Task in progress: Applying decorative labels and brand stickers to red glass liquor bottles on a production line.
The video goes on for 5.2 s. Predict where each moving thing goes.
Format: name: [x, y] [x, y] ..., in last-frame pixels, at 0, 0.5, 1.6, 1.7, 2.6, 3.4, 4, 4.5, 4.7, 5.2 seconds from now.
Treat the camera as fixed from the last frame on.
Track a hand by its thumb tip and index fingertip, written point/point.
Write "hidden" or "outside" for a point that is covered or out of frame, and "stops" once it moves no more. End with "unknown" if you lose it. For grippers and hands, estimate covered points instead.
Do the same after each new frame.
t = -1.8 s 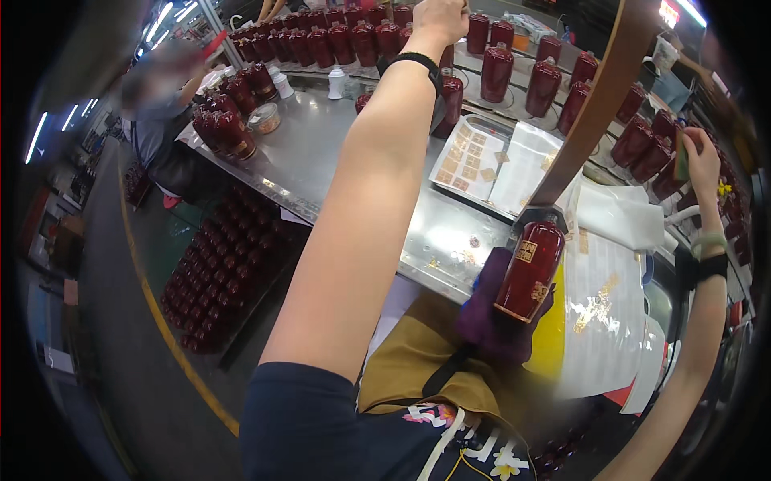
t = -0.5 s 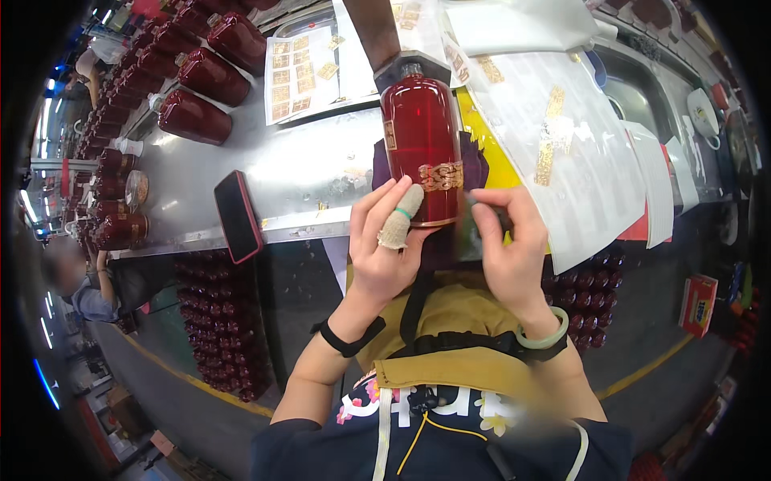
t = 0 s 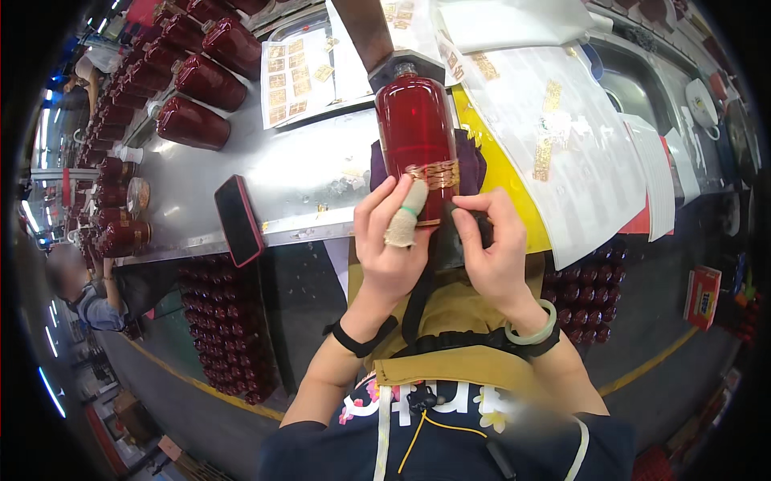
red glass liquor bottle: [417, 142] [415, 146] [414, 145] [411, 146] [425, 147] [619, 300] [526, 284] hidden hidden hidden
red glass liquor bottle: [192, 124] [192, 124] [192, 124] [192, 124] [192, 124] [192, 124] [192, 124] [192, 124] [185, 138] [185, 160]
small dark green scraper: [460, 233] [465, 232] [468, 232] [459, 241] [483, 222] [654, 350] hidden hidden hidden [642, 238]
left hand: [416, 221]/[418, 186] [414, 218]/[409, 190] [431, 217]/[418, 177] [424, 218]/[409, 178] [400, 192]/[368, 142] [548, 330]/[599, 188] [400, 172]/[410, 140] [323, 189]/[297, 152] [204, 125]/[161, 151] [176, 145]/[166, 154]
right hand: [458, 214]/[460, 205] [464, 211]/[467, 203] [473, 211]/[475, 203] [466, 216]/[467, 207] [487, 201]/[485, 191] [633, 324]/[650, 316] [522, 288]/[524, 288] [526, 284]/[525, 284] [572, 285]/[574, 285] [638, 213]/[638, 205]

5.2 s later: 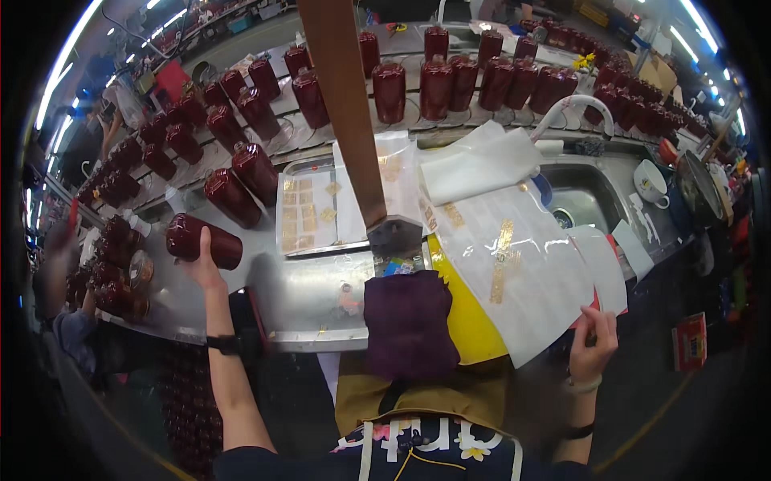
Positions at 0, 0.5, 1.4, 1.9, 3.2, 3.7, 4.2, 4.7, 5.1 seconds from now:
red glass liquor bottle: [204, 242] [388, 306] [396, 275] [394, 275] [394, 272] stops
small dark green scraper: [590, 334] [541, 336] [433, 331] [438, 322] [443, 253] [443, 250] [443, 251] [448, 270] [448, 269]
left hand: [204, 228]/[189, 230] [380, 287]/[405, 284] [374, 231]/[385, 216] [351, 244]/[358, 235] [413, 284]/[387, 249] [413, 288]/[387, 253] [411, 289]/[385, 254] [399, 273]/[378, 247] [398, 272]/[377, 247]
right hand: [586, 316]/[585, 310] [395, 371]/[433, 287] [409, 340]/[431, 274] [410, 335]/[432, 268] [406, 253]/[410, 233] [407, 249]/[410, 236] [406, 247]/[409, 236] [413, 272]/[422, 238] unknown

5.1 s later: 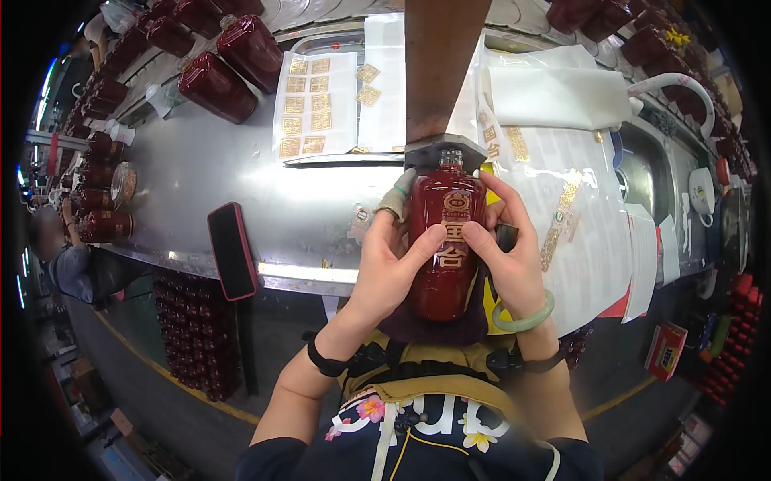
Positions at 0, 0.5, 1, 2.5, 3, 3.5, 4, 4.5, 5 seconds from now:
small dark green scraper: [505, 235] [506, 235] [462, 185] hidden [452, 309] [499, 193] [515, 177] [445, 198] [577, 210]
left hand: [441, 228]/[413, 176] [442, 227]/[412, 176] [458, 233]/[418, 176] [360, 213]/[386, 182] [439, 296]/[445, 195] [445, 181]/[444, 165] [377, 165]/[406, 147] [333, 217]/[388, 179] [438, 340]/[461, 268]

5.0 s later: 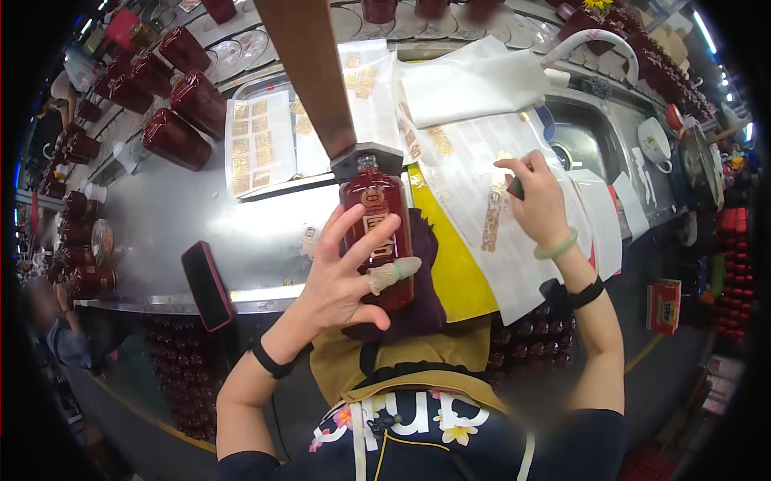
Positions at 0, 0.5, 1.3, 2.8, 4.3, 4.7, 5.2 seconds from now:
small dark green scraper: [516, 188] [558, 148] [464, 252] [451, 256] [445, 216] [382, 256] [446, 255]
gold band decal with green-white seal: [495, 200] [541, 172] [374, 283] [388, 267] [386, 267] [379, 272] [388, 266]
left hand: [396, 328]/[407, 260] [328, 286]/[331, 210] [350, 269]/[372, 225] [360, 264]/[345, 241] [394, 272]/[346, 216] [395, 273]/[346, 216] [382, 280]/[343, 212]
right hand: [507, 192]/[502, 170] [540, 157]/[547, 145] [410, 265]/[422, 258] [417, 257]/[425, 256] [448, 228]/[437, 209] [411, 251]/[379, 233] [404, 280]/[417, 218]

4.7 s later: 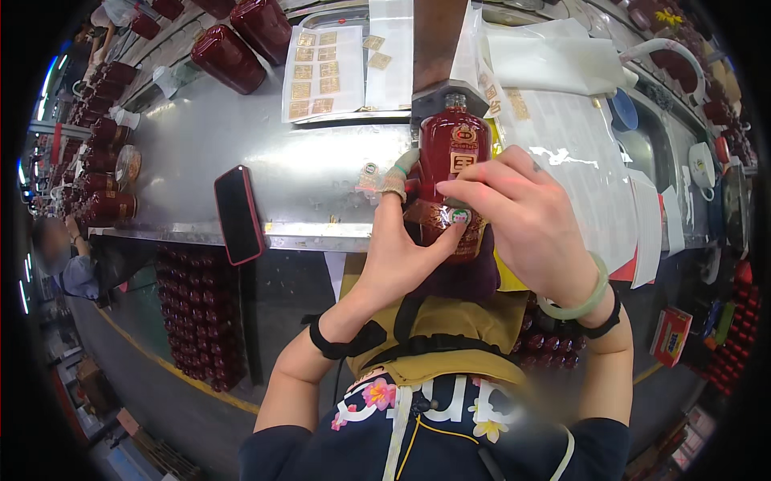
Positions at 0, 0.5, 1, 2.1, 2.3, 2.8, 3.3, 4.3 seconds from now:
small dark green scraper: [458, 202] [510, 218] [476, 232] hidden hidden [517, 213] [508, 215] [480, 212]
gold brand-character decal: [463, 160] [463, 160] [463, 160] [467, 160] [479, 148] [433, 157] [422, 160] hidden
gold band decal with green-white seal: [459, 216] [458, 214] [459, 215] [469, 214] [483, 208] [441, 215] [444, 216] [432, 215]
left hand: [459, 226]/[415, 155] [444, 232]/[411, 152] [419, 207]/[409, 162] [454, 268]/[423, 198] [466, 281]/[435, 204] [446, 249]/[428, 192] [446, 254]/[424, 200] [434, 243]/[406, 176]
right hand: [489, 202]/[461, 175] [466, 236]/[484, 174] [476, 271]/[460, 260] [448, 253]/[499, 166] [453, 256]/[501, 167] [478, 215]/[492, 172] [466, 220]/[481, 173] [484, 207]/[492, 188]

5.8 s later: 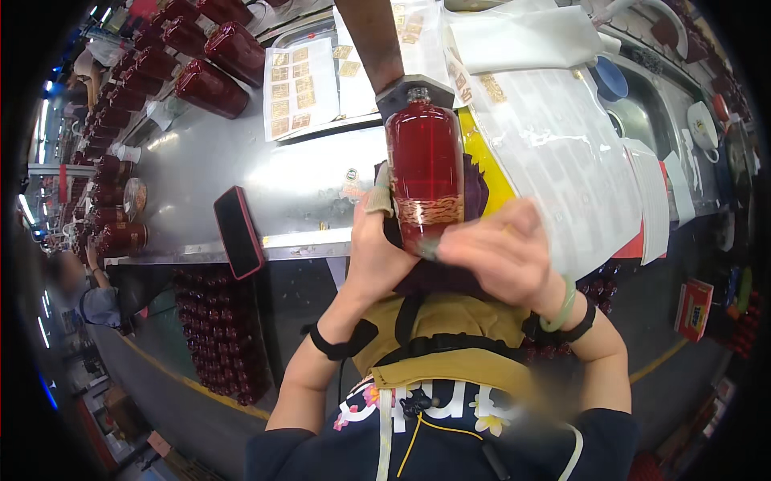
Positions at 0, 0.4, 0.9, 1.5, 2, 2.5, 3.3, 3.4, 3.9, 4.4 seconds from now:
small dark green scraper: [430, 248] [458, 222] [475, 207] [470, 227] [440, 242] [416, 223] [440, 185] [485, 143] [495, 201] [487, 207]
gold band decal with green-white seal: [428, 212] [442, 208] [432, 212] [434, 211] [438, 211] [435, 211] [429, 211] [444, 209] [434, 209] [436, 208]
left hand: [433, 234]/[396, 171] [428, 240]/[388, 174] [435, 255]/[381, 174] [416, 213]/[386, 158] [427, 241]/[411, 193] [443, 244]/[391, 185] [428, 245]/[379, 177] [430, 247]/[384, 170] [416, 229]/[390, 167] [426, 226]/[395, 166]
right hand: [462, 260]/[444, 247] [470, 256]/[453, 244] [485, 230]/[472, 221] [488, 233]/[486, 227] [469, 257]/[451, 243] [448, 250]/[426, 232] [452, 187]/[448, 173] [486, 152]/[488, 134] [457, 220]/[472, 188] [448, 239]/[471, 193]

